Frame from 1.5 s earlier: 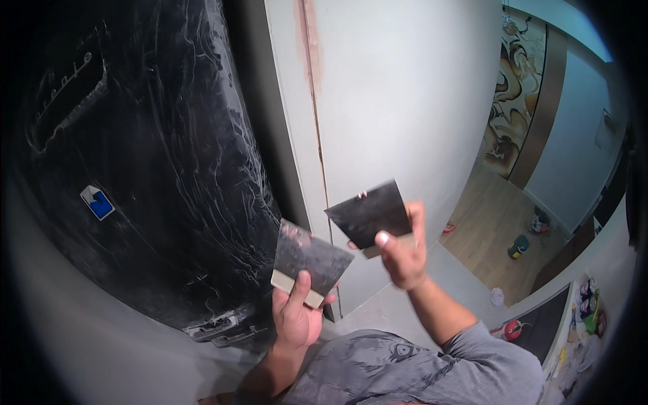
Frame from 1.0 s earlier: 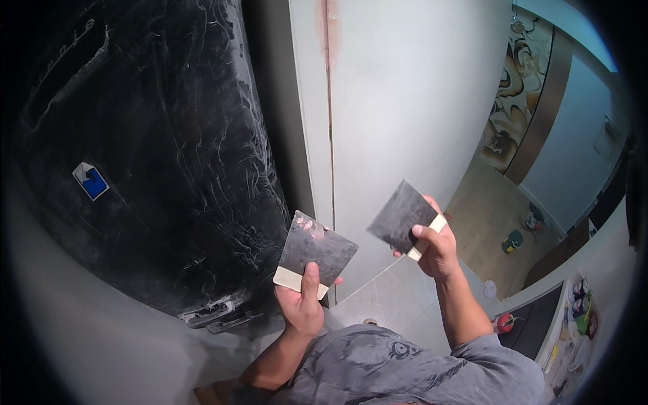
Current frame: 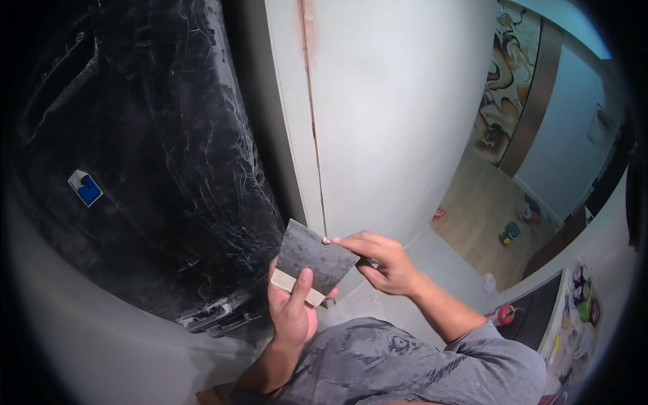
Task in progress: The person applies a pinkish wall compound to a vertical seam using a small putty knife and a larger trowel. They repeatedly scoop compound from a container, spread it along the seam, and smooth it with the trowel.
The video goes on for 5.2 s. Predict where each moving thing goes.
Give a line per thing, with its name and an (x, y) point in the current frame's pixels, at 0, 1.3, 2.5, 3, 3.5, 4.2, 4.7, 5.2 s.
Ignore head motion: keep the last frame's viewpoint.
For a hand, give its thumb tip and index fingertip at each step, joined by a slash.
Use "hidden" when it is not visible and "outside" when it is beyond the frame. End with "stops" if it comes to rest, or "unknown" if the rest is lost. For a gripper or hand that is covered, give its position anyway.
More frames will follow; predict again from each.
metal scraper with cream grip: (312, 262) (291, 278) (286, 268) (287, 268) (298, 258) (292, 255) (303, 257) (274, 254)
metal scraper with cream grip: (364, 261) (332, 84) (342, 71) (335, 57) (336, 55) (340, 145) (355, 212) (364, 89)
left hand: (307, 269)/(300, 250) (290, 294)/(287, 284) (288, 277)/(288, 268) (289, 276)/(290, 270) (300, 265)/(300, 259) (285, 262)/(285, 249) (290, 251)/(295, 229) (264, 255)/(257, 230)
right hand: (358, 263)/(338, 242) (326, 106)/(322, 80) (348, 102)/(326, 75) (348, 81)/(323, 81) (355, 82)/(329, 79) (346, 180)/(325, 159) (373, 237)/(342, 224) (362, 135)/(344, 110)

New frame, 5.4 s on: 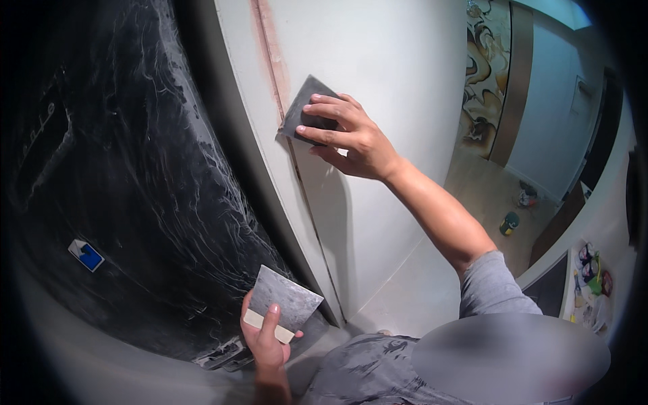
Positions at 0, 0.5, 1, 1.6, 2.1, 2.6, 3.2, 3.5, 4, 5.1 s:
metal scraper with cream grip: (282, 302) (349, 305) (450, 303) (502, 306) (468, 322) (331, 331) (294, 334) (288, 330) stops
metal scraper with cream grip: (313, 113) (379, 242) (459, 281) (509, 291) (472, 302) (344, 314) (304, 315) (297, 311) stops
slim silver putty knife: hidden hidden hidden hidden hidden (381, 257) (287, 143) (285, 137) (292, 159) (294, 158)
left hand: (273, 304)/(262, 283) (341, 305)/(344, 288) (448, 307)/(445, 300) (507, 301)/(498, 299) (468, 321)/(464, 316) (327, 332)/(333, 320) (287, 334)/(291, 321) (280, 330)/(285, 318) stops
right hand: (318, 150)/(299, 135) (403, 249)/(382, 224) (487, 282)/(481, 282) (557, 330)/(558, 330) (554, 348)/(556, 348) (385, 264)/(387, 256) (289, 158)/(291, 139) (290, 155)/(289, 136) (299, 177)/(298, 162) (305, 176)/(300, 160)

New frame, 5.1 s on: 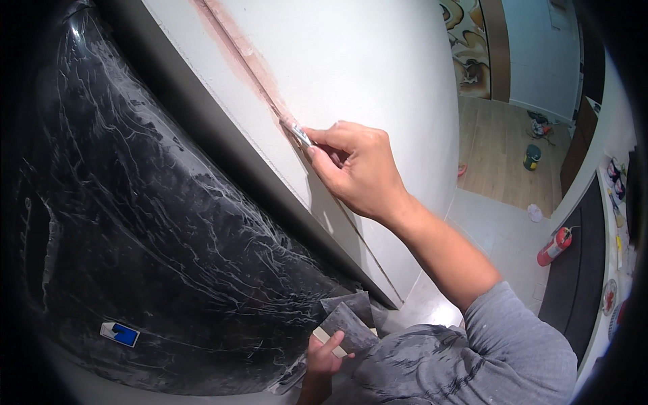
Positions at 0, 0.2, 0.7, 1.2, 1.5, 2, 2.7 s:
slim silver putty knife: (301, 136) (326, 168) (311, 118) (321, 144) (326, 130) (303, 123) (293, 116)
right hand: (319, 151)/(309, 136) (338, 172)/(326, 155) (326, 127)/(301, 111) (341, 154)/(322, 142) (344, 144)/(326, 125) (326, 136)/(306, 118) (317, 128)/(295, 109)

